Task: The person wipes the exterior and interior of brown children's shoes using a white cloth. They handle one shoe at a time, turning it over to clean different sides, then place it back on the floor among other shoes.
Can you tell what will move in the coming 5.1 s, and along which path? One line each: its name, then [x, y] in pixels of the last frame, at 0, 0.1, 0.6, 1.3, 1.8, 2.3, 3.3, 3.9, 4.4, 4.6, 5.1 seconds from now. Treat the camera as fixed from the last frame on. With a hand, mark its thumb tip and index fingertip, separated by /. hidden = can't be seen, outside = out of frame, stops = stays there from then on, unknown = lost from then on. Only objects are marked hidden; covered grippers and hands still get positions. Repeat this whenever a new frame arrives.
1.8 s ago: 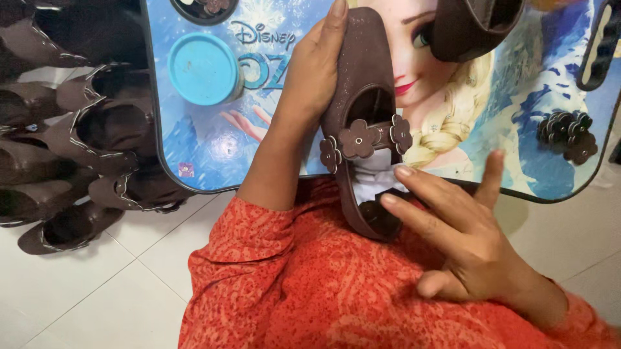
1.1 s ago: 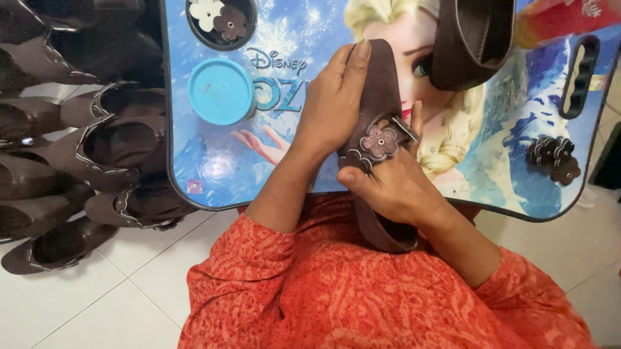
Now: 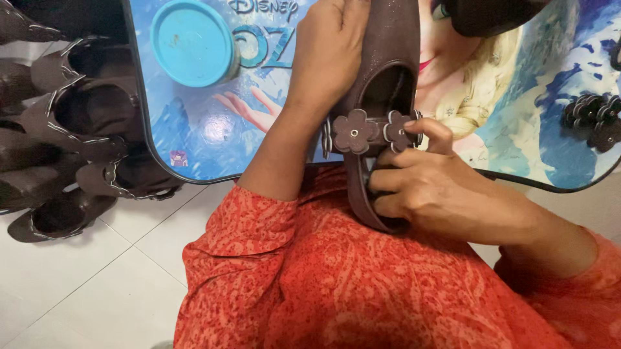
brown shoe with flower strap: [380, 111] [379, 109] [382, 108] [405, 51] [405, 51] [405, 51] [394, 54] [386, 56] [373, 78] [354, 77] [337, 66]
small white cloth: hidden hidden [510, 154] [501, 167] [554, 148] [556, 140] hidden outside hidden hidden hidden
left hand: outside/[351, 22] outside/[352, 19] outside/[351, 19] [501, 98]/[516, 46] [536, 151]/[541, 129] [559, 129]/[569, 85] [397, 163]/[393, 131] [408, 177]/[389, 131] [321, 174]/[319, 162] [299, 166]/[312, 144] [272, 148]/[299, 124]
right hand: [393, 205]/[376, 210] [402, 208]/[390, 216] [517, 168]/[520, 161] [522, 157]/[531, 141] [537, 152]/[544, 128] [528, 147]/[580, 129] outside outside unknown

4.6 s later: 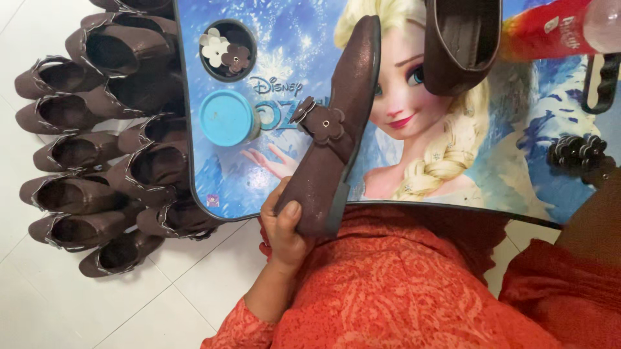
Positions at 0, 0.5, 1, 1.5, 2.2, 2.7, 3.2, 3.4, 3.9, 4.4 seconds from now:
brown shoe with flower strap: [337, 132] [324, 124] [323, 123] [325, 124] [325, 125] [329, 126] [327, 128] [328, 127] [329, 125] [331, 122]
small white cloth: hidden hidden [336, 146] [342, 133] [348, 96] [356, 68] [357, 57] [356, 70] [376, 106] [362, 62]
left hand: [294, 206]/[309, 187] [273, 192]/[299, 171] [277, 194]/[302, 172] [281, 192]/[304, 176] [287, 193]/[307, 178] [290, 192]/[308, 177] [288, 194]/[307, 179] [290, 195]/[308, 181] [287, 191]/[306, 179] [294, 190]/[309, 183]

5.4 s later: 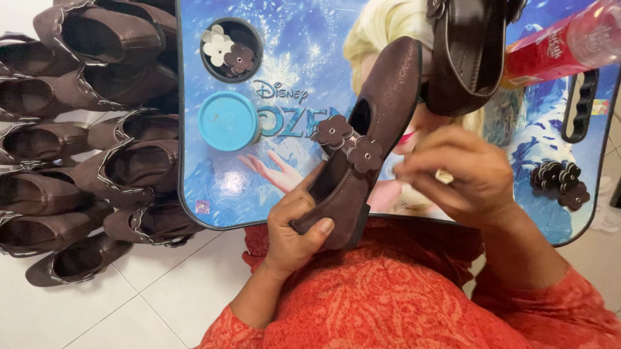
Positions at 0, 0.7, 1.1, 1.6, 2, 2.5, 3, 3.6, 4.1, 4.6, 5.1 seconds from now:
brown shoe with flower strap: [361, 145] [371, 150] [362, 151] [361, 153] [336, 130] [327, 114] [330, 126] [347, 143] [355, 146] stops
small white cloth: [442, 176] [418, 187] [423, 184] [372, 161] [366, 147] [306, 177] [322, 182] [340, 188] [343, 194] [400, 65] [367, 112]
left hand: [330, 222]/[312, 226] [342, 228]/[317, 233] [320, 230]/[302, 197] [336, 240]/[294, 176] [307, 213]/[266, 168] [312, 208]/[243, 161] [298, 206]/[252, 166] [339, 236]/[264, 184] [348, 232]/[261, 193] [344, 228]/[261, 188] [344, 227]/[266, 187]
right hand: [395, 175]/[396, 165] [389, 187]/[391, 181] [431, 190]/[432, 173] [381, 167]/[379, 154] [370, 146]/[371, 137] [303, 160]/[300, 155] [334, 204]/[318, 198] [346, 200]/[344, 182] [348, 202]/[339, 196] [398, 79]/[395, 74] [381, 116]/[375, 105]

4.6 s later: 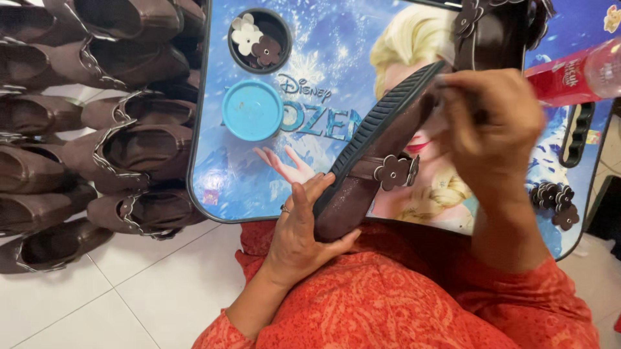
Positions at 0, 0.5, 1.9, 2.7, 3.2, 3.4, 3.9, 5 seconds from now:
brown shoe with flower strap: [378, 153] [377, 154] [367, 144] [365, 149] [360, 148] [360, 148] [356, 150] [353, 149]
small white cloth: [441, 80] [399, 120] [436, 180] [440, 172] [396, 196] [400, 179] [420, 174] [405, 151]
left hand: [356, 232]/[292, 183] [356, 232]/[298, 183] [349, 231]/[279, 169] [345, 232]/[278, 172] [343, 232]/[277, 173] [342, 230]/[277, 173] [339, 230]/[274, 173] [337, 233]/[273, 175]
right hand: [436, 93]/[437, 87] [411, 126]/[409, 115] [449, 182]/[451, 172] [435, 158]/[440, 149] [403, 203]/[405, 190] [402, 194]/[405, 181] [419, 179]/[417, 167] [397, 145]/[400, 137]

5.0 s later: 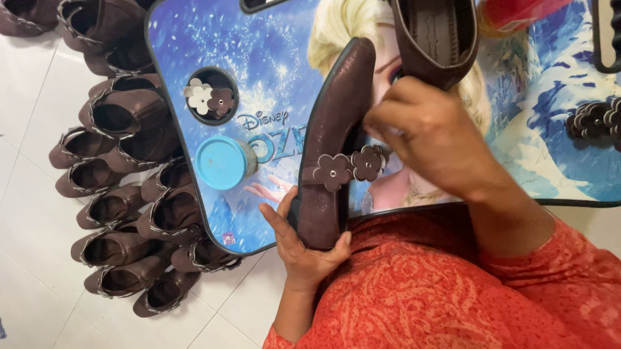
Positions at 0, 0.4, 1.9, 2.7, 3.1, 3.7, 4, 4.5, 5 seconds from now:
brown shoe with flower strap: [332, 147] [329, 148] [320, 146] [334, 105] [338, 96] [327, 94] [320, 91] [323, 82] [329, 84]
small white cloth: [374, 134] [348, 143] [373, 167] [383, 189] [356, 147] [345, 137] [332, 100] [325, 63] [333, 121]
left hand: [350, 232]/[257, 205] [350, 230]/[259, 203] [259, 220]/[269, 172] [316, 194]/[302, 149] [365, 199]/[312, 155] [359, 207]/[319, 162] [352, 206]/[316, 167] [354, 193]/[321, 166] [358, 192]/[326, 166]
right hand: [364, 131]/[360, 123] [342, 146]/[335, 130] [367, 164]/[365, 155] [384, 196]/[381, 188] [364, 172]/[357, 138] [344, 220]/[340, 158] [308, 186]/[330, 117] [314, 159]/[361, 127] [345, 133]/[334, 116]

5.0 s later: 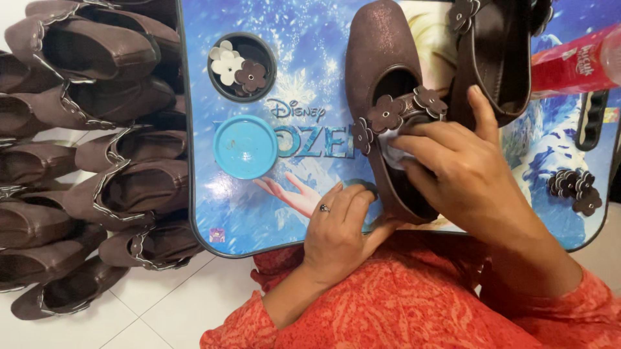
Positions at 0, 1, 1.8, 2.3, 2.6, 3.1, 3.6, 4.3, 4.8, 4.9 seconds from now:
brown shoe with flower strap: [394, 112] [408, 129] [445, 146] [468, 168] [419, 146] [370, 157] [358, 175] [408, 91] [463, 18] [463, 18]
small white cloth: [396, 150] [559, 190] [470, 229] [490, 234] [517, 213] [412, 269] [422, 183] [455, 202] [470, 202] [485, 198]
left hand: [394, 222]/[372, 191] [407, 233]/[376, 196] [454, 265]/[441, 209] [458, 233]/[436, 228] [376, 202]/[392, 197] [343, 225]/[335, 202] [311, 251]/[309, 238] [392, 200]/[369, 215] [485, 137]/[505, 71] [501, 150]/[536, 91]
right hand: [405, 165]/[399, 146] [536, 192]/[544, 182] [466, 228]/[473, 218] [486, 229]/[487, 219] [517, 212]/[523, 196] [422, 259]/[427, 255] [418, 195]/[424, 181] [450, 202]/[449, 189] [464, 199]/[465, 185] [478, 196]/[481, 183]

